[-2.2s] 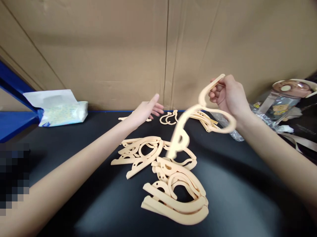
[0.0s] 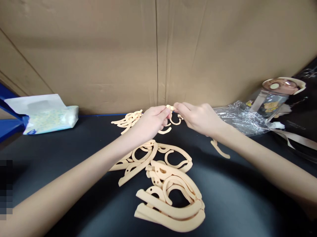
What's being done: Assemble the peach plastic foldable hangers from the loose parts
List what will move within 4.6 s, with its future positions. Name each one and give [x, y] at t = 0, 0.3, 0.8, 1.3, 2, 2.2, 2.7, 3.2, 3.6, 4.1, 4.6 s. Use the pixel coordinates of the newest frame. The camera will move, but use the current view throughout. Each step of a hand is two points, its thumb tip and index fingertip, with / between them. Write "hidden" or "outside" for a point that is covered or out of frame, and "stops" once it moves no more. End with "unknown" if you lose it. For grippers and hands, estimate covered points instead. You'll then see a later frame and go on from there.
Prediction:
peach foldable hanger: [181, 113] [226, 121] [175, 99] [173, 113] [213, 106] [214, 109] [212, 116] [204, 117] [202, 116] [201, 118] hidden
long peach hanger arm: hidden hidden hidden hidden hidden hidden [192, 104] [198, 133] [199, 130] [200, 129] [197, 128]
left hand: [171, 109]/[168, 121] [169, 110]/[169, 117] [169, 103]/[173, 115] [173, 108]/[171, 120] unknown
right hand: [181, 112]/[175, 113] [185, 99]/[185, 106] [196, 93]/[196, 91] [184, 114]/[179, 113] [206, 100]/[206, 103] [206, 102]/[207, 107] [205, 106]/[205, 111] [195, 116]/[196, 114] [200, 117]/[198, 118] [199, 115]/[200, 117] [198, 123]/[196, 119]

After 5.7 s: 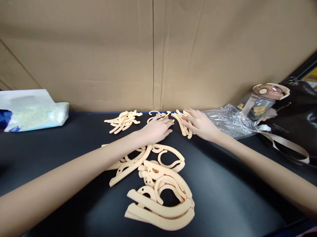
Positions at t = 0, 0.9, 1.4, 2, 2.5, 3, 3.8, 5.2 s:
peach foldable hanger: [132, 161] [132, 158] [138, 135] [169, 114] [196, 123] [180, 114] [148, 107] [155, 111]
left hand: [171, 130]/[174, 123] [134, 146]/[135, 138] [133, 131]/[126, 135] [158, 97]/[161, 107] [150, 104]/[146, 116] [141, 102]/[142, 109] [157, 117]/[149, 119] [160, 118]/[157, 126]
right hand: [182, 124]/[180, 118] [154, 152]/[152, 146] [143, 122]/[149, 128] [167, 100]/[158, 92] [170, 93]/[167, 101] [189, 84]/[185, 87] [170, 117]/[169, 113] [155, 114]/[161, 124]

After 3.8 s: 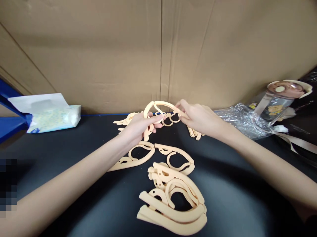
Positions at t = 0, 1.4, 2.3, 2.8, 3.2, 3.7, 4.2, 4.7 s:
peach foldable hanger: [158, 109] [166, 113] [182, 124] [196, 131] [199, 128] [209, 128] [203, 136] [202, 137]
peach hanger hook: hidden hidden hidden hidden hidden [160, 113] [159, 118] [156, 105]
left hand: [166, 118]/[158, 120] [170, 119]/[166, 127] [161, 109]/[161, 118] [177, 110]/[176, 119] [171, 114]/[174, 122] [163, 109]/[164, 111] [163, 115]/[161, 109] [150, 100]/[151, 99]
right hand: [178, 118]/[177, 113] [164, 116]/[170, 125] [179, 108]/[174, 108] [183, 111]/[182, 117] [184, 114]/[184, 118] [184, 108]/[184, 115] [176, 121]/[184, 128] [174, 123]/[182, 129]

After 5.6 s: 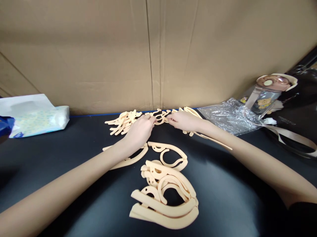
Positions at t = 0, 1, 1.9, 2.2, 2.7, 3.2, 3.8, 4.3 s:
peach foldable hanger: [197, 134] [155, 106] [192, 102] [199, 112] [197, 115] hidden hidden hidden
peach foldable hanger: [170, 155] [170, 155] [170, 155] [170, 155] [170, 155] [170, 155] [185, 124] [210, 123]
short peach hanger end piece: hidden hidden [156, 138] [132, 118] [128, 122] hidden hidden hidden
left hand: [152, 123]/[155, 126] [151, 106]/[153, 111] [164, 125]/[163, 134] [142, 112]/[140, 115] [135, 111]/[132, 110] [152, 129]/[145, 133] [159, 108]/[159, 117] [161, 116]/[158, 124]
right hand: [168, 120]/[175, 127] [176, 105]/[175, 102] [186, 92]/[183, 102] [192, 104]/[194, 110] [185, 108]/[190, 112] [163, 143]/[166, 145] [176, 107]/[170, 108] [177, 99]/[179, 108]

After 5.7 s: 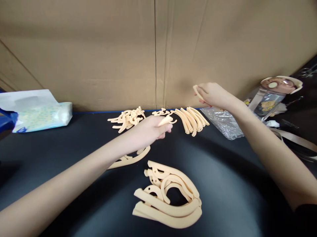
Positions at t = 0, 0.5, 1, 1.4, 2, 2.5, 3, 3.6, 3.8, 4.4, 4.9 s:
peach foldable hanger: [166, 121] [161, 119] [161, 102] [192, 136] [229, 119] [166, 103] [164, 107] [203, 114] [202, 117] [200, 113] [201, 114]
long peach hanger arm: [200, 96] [200, 112] hidden hidden hidden hidden hidden hidden hidden hidden hidden
left hand: [171, 122]/[166, 129] [169, 104]/[164, 113] [162, 99]/[158, 104] [164, 110]/[158, 116] [166, 107]/[165, 106] [166, 108]/[168, 115] [165, 105]/[164, 112] [133, 115]/[127, 113] [137, 114]/[131, 112] [146, 122]/[142, 121] [150, 121]/[144, 121]
right hand: [193, 94]/[194, 102] [190, 103]/[193, 106] [166, 108]/[172, 113] [175, 108]/[174, 110] [196, 88]/[190, 91] [191, 90]/[191, 87] [173, 108]/[171, 113] [198, 110]/[200, 113] [200, 116]/[201, 118] [199, 114]/[201, 110] [195, 114]/[199, 113]

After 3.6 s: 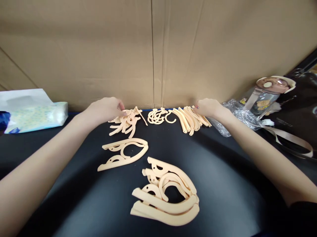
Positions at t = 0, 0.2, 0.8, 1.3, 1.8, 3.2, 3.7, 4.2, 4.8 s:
long peach hanger arm: hidden hidden hidden hidden [207, 119] [209, 116] [207, 116] [203, 108] [196, 114]
left hand: [131, 114]/[125, 113] [135, 114]/[128, 112] [144, 122]/[140, 120] [147, 120]/[142, 121] [149, 119]/[142, 120] [150, 119]/[142, 121] [150, 119]/[142, 121] [151, 118]/[142, 120] [153, 126]/[149, 127]
right hand: [195, 110]/[197, 112] [197, 116]/[198, 117] [196, 113]/[198, 110] [192, 114]/[196, 112] [190, 110]/[198, 113] [207, 115]/[209, 116] [207, 115]/[207, 114] [203, 111]/[201, 110] [194, 114]/[198, 115]

